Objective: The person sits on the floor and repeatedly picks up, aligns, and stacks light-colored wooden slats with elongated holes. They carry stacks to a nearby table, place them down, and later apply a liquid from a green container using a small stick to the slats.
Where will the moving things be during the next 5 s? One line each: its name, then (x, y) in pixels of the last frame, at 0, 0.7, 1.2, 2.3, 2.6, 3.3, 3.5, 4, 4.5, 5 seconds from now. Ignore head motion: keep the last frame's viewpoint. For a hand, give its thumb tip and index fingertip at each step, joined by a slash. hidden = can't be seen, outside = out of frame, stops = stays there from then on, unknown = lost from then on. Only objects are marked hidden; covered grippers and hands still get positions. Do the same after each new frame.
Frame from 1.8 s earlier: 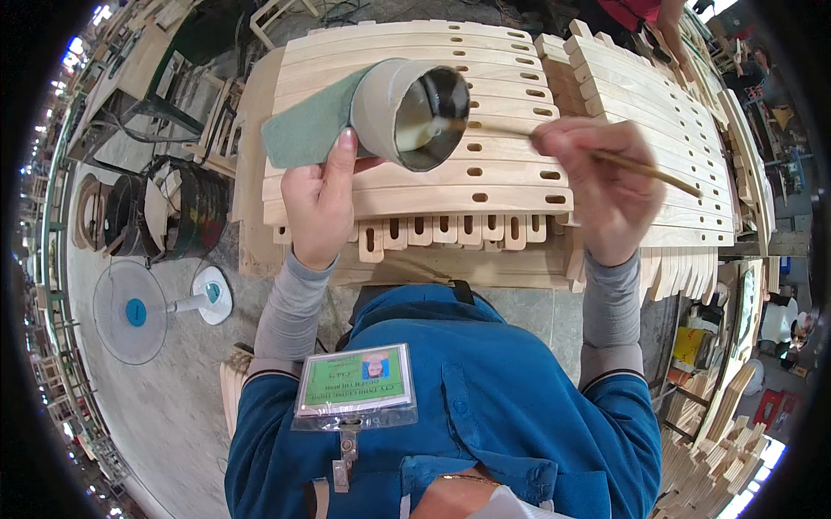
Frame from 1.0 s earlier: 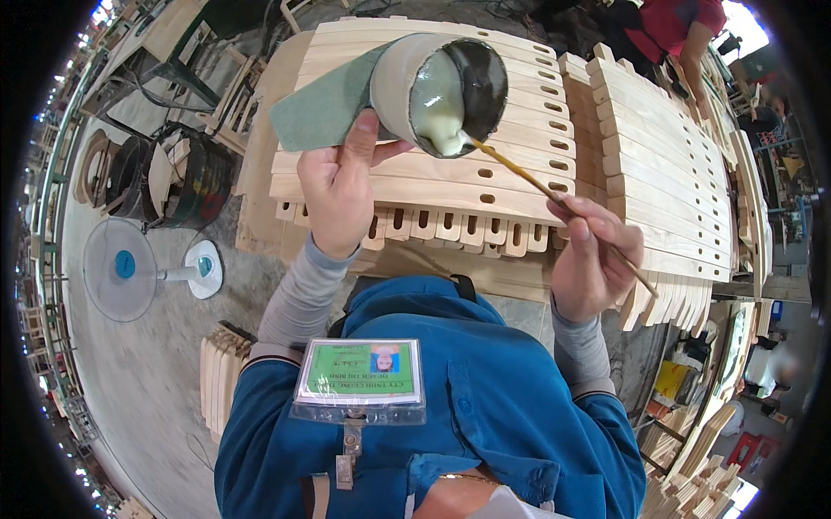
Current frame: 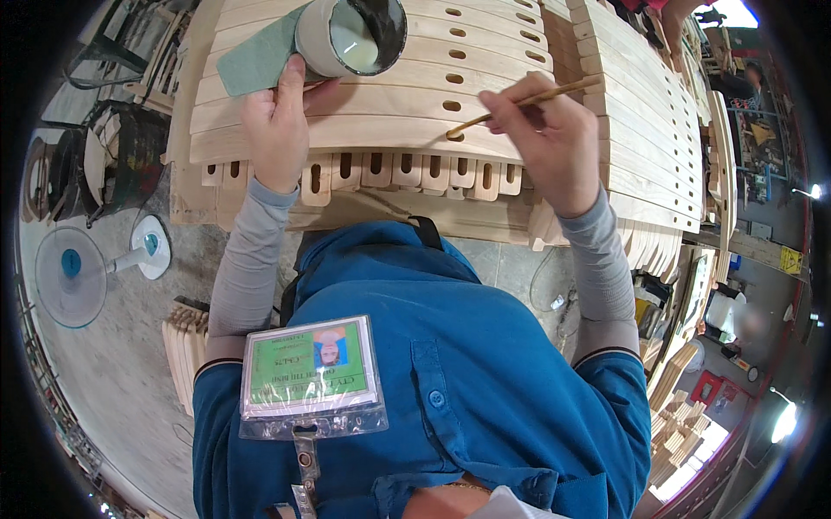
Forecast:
glue cup with flat green handle: (331, 36) (331, 41) (332, 41) (328, 40) (313, 42) (320, 22) (326, 18) (349, 21) (315, 32) (319, 34)
thin wooden applicator stick: (525, 103) (559, 97) (509, 65) (503, 31) (507, 36) (482, 164) (522, 128) (519, 159) (521, 4) (513, 6)
left hand: (295, 57)/(314, 43) (294, 58)/(314, 44) (296, 60)/(314, 48) (294, 64)/(314, 56) (265, 73)/(278, 47) (281, 75)/(223, 31) (275, 64)/(222, 23) (305, 68)/(266, 18) (286, 60)/(261, 29) (288, 61)/(264, 30)
right hand: (488, 102)/(505, 110) (528, 84)/(541, 99) (475, 64)/(494, 75) (478, 31)/(495, 42) (481, 33)/(494, 42) (476, 187)/(500, 175) (533, 168)/(575, 156) (517, 174)/(553, 172) outside/(511, 5) outside/(502, 9)

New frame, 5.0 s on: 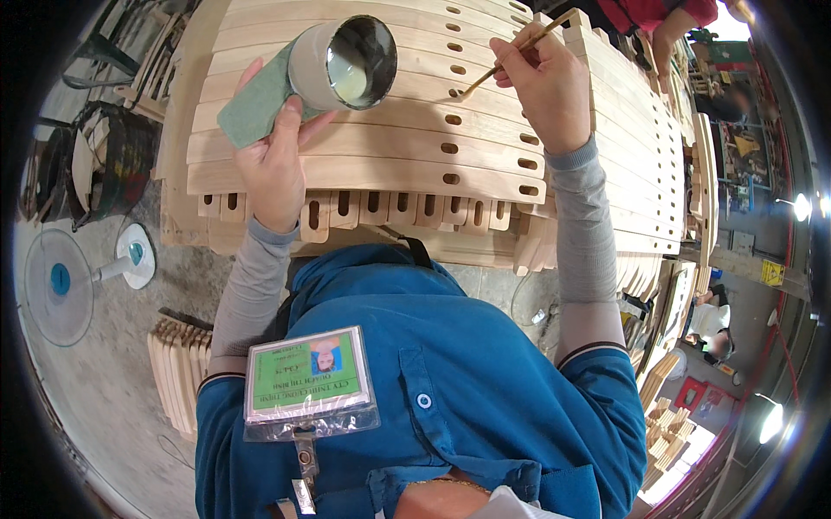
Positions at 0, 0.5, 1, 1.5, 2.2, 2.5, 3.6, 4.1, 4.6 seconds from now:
glue cup with flat green handle: (323, 70) (322, 72) (325, 72) (371, 65) (306, 57) (314, 61) (312, 63) (310, 63) (351, 50)
thin wooden applicator stick: (517, 49) (511, 32) (511, 25) (561, 113) (548, 30) (511, 9) outside outside (560, 94)
left hand: (292, 99)/(266, 60) (292, 97)/(268, 61) (294, 98)/(271, 63) (320, 90)/(294, 33) (274, 98)/(236, 63) (280, 93)/(250, 57) (278, 95)/(250, 64) (277, 96)/(247, 66) (299, 83)/(259, 32)
right hand: (495, 43)/(505, 50) (496, 18)/(507, 33) (491, 16)/(503, 28) (580, 118)/(580, 100) (572, 21)/(571, 31) outside/(511, 4) outside outside (513, 75)/(529, 66)

